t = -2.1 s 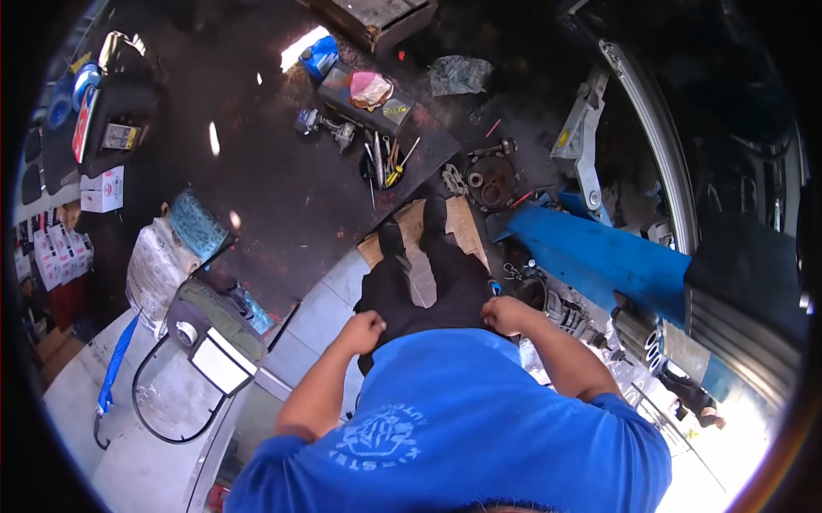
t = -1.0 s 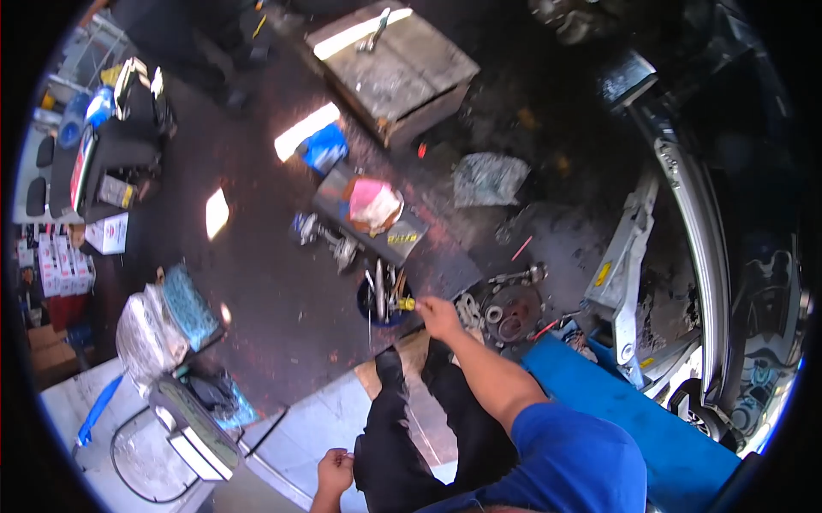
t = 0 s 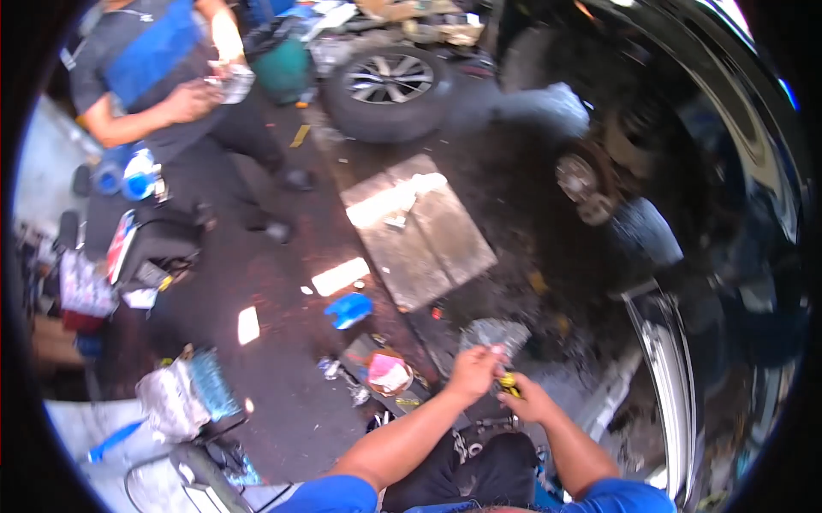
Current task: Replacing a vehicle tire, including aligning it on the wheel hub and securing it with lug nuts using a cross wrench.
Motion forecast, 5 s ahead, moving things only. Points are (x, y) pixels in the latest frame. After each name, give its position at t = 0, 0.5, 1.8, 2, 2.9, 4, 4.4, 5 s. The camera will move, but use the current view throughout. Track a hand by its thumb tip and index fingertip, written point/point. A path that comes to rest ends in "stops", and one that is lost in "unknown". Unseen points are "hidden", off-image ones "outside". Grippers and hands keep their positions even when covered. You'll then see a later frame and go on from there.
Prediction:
yellow and black screwdriver: (506, 380) (610, 264) (590, 167) (579, 160) (612, 132) (685, 183) stops
left hand: (499, 348)/(503, 350) (582, 259)/(572, 253) (419, 287)/(431, 292) (415, 279)/(427, 282) (549, 167)/(538, 159) (655, 157)/(653, 150) (695, 140)/(699, 143) (699, 143)/(701, 148)
right hand: (498, 400)/(502, 382) (591, 302)/(593, 296) (587, 199)/(591, 193) (575, 195)/(577, 189) (607, 164)/(611, 159) (681, 191)/(686, 193) (686, 190)/(691, 190) (684, 186)/(689, 186)

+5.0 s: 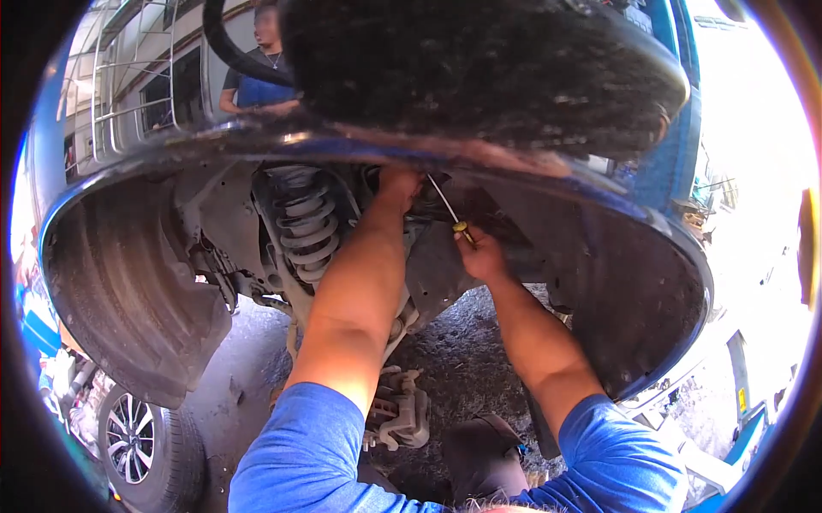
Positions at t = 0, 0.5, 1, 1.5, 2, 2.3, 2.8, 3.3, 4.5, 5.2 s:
yellow and black screwdriver: (457, 222) (453, 225) (444, 234) (493, 280) (499, 282) (494, 271) (498, 283) (496, 282) (487, 284) (488, 286)
left hand: (413, 163)/(421, 162) (430, 159)/(424, 155) (427, 182)/(422, 177) (447, 191)/(455, 195) (495, 213)/(495, 226) (490, 212)/(490, 218) (491, 218)/(494, 227) (495, 209)/(502, 222) stops
right hand: (455, 233)/(460, 221) (448, 242)/(446, 238) (441, 245)/(440, 246) (484, 289)/(485, 284) (494, 294)/(494, 288) (488, 283)/(487, 279) (494, 294)/(490, 291) (492, 290)/(490, 285) (482, 292)/(475, 290) (482, 294)/(480, 286)

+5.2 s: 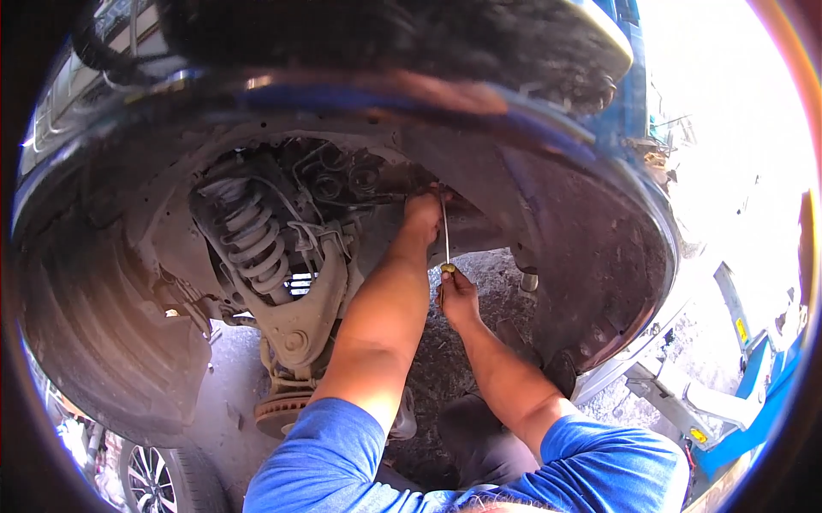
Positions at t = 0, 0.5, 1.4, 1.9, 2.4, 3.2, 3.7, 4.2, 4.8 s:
yellow and black screwdriver: (447, 260) (448, 254) (452, 253) (455, 253) (455, 258) (464, 268) (455, 255) (453, 263) (452, 264)
left hand: (434, 181)/(446, 190) (431, 180)/(444, 188) (436, 179)/(433, 190) (440, 198)/(436, 198) (443, 192)/(438, 190) (439, 187)/(443, 187) (433, 182)/(437, 182) (422, 193)/(426, 195) (425, 196)/(429, 198)
right hand: (442, 270)/(439, 262) (442, 265)/(438, 263) (446, 268)/(445, 265) (450, 261)/(449, 254) (459, 263)/(447, 266) (460, 278)/(458, 275) (450, 265)/(453, 256) (446, 266)/(449, 262) (447, 264)/(450, 269)

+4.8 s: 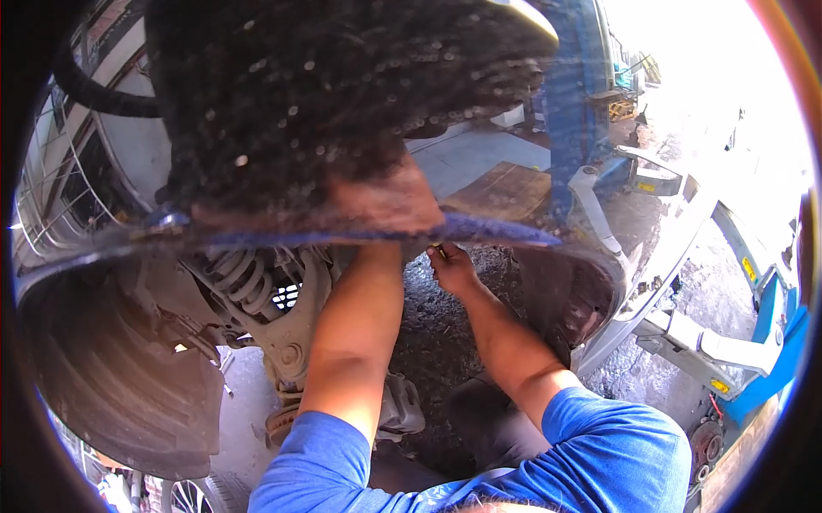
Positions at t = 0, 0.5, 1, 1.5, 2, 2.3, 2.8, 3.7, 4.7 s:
yellow and black screwdriver: (435, 249) (441, 296) (399, 275) (349, 307) (333, 335) (327, 347) (319, 324) (305, 325) (316, 417)
gray rubber splash guard flap: hidden hidden hidden hidden (361, 255) (352, 256) (325, 254) (312, 261) (303, 186)
left hand: (393, 187)/(399, 187) (395, 199)/(396, 198) (408, 235)/(407, 237) (375, 263)/(373, 269) (349, 281)/(345, 272) (344, 293)/(336, 285) (333, 277)/(324, 271) (314, 278)/(313, 263) (272, 403)/(269, 391)
right hand: (430, 250)/(435, 255) (427, 254)/(424, 263) (413, 263)/(416, 247) (382, 262)/(376, 256) (416, 290)/(420, 283) (389, 272)/(391, 272) (349, 248)/(345, 248) (320, 253)/(319, 248) (312, 162)/(315, 158)

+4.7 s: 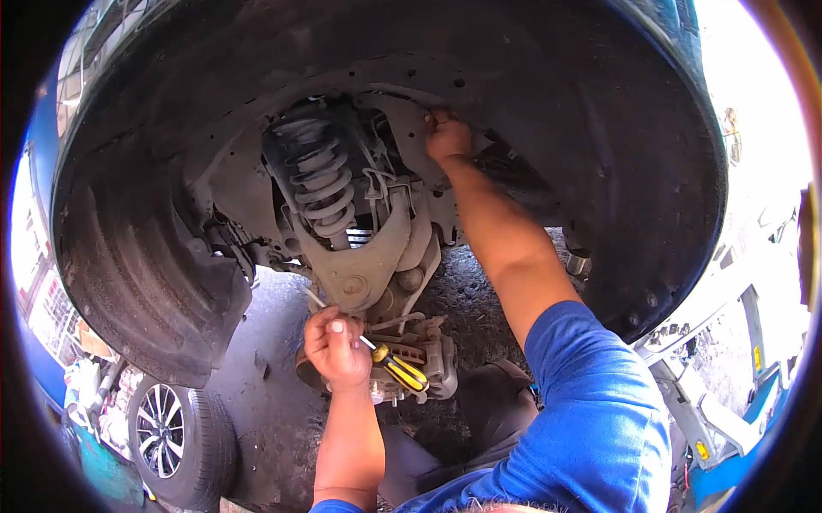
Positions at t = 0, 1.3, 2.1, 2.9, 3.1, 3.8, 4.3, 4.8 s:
yellow and black screwdriver: (376, 350) (384, 350) (392, 347) stops
gray rubber splash guard flap: (414, 135) (414, 128) (448, 146) (439, 142) (448, 148) (450, 149) (445, 144) (449, 151)
left hand: (335, 324)/(334, 312) (368, 312)/(367, 306) (343, 309)/(342, 263) (378, 300)/(366, 279) (385, 305)/(371, 282) (387, 308)/(376, 286) (389, 309)/(377, 288) (393, 309)/(385, 292)
right hand: (428, 117)/(430, 114) (429, 108)/(441, 104) (373, 323)/(361, 305) (499, 162)/(503, 158) (505, 173)/(511, 171) (506, 172)/(512, 165) (502, 165)/(508, 156) (506, 158)/(502, 159)

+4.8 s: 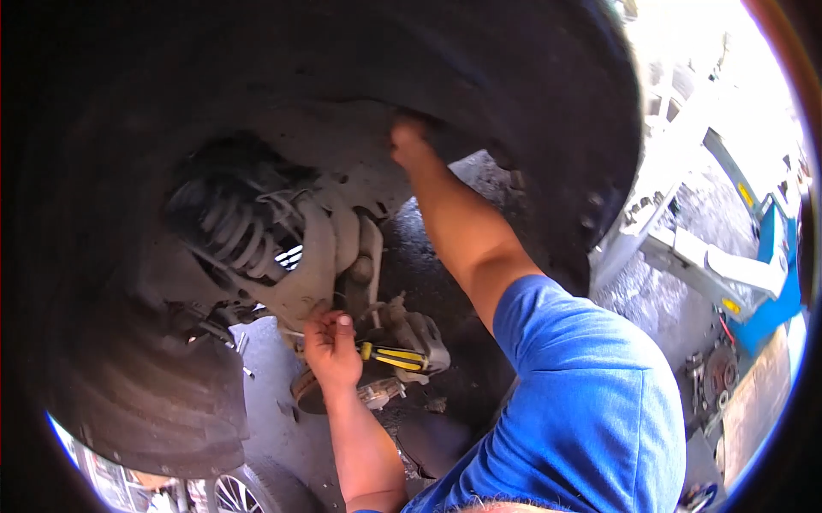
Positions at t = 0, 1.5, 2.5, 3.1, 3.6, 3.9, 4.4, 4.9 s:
gray rubber splash guard flap: (331, 135) hidden hidden hidden (308, 148) (311, 129) (308, 122) (318, 117)
left hand: (344, 316)/(330, 303) (354, 306)/(332, 289) (354, 307)/(332, 290) (353, 306)/(329, 291) (366, 311)/(344, 300) stops
right hand: (393, 112)/(391, 114) (619, 220)/(616, 218) (628, 286)/(627, 284) unknown

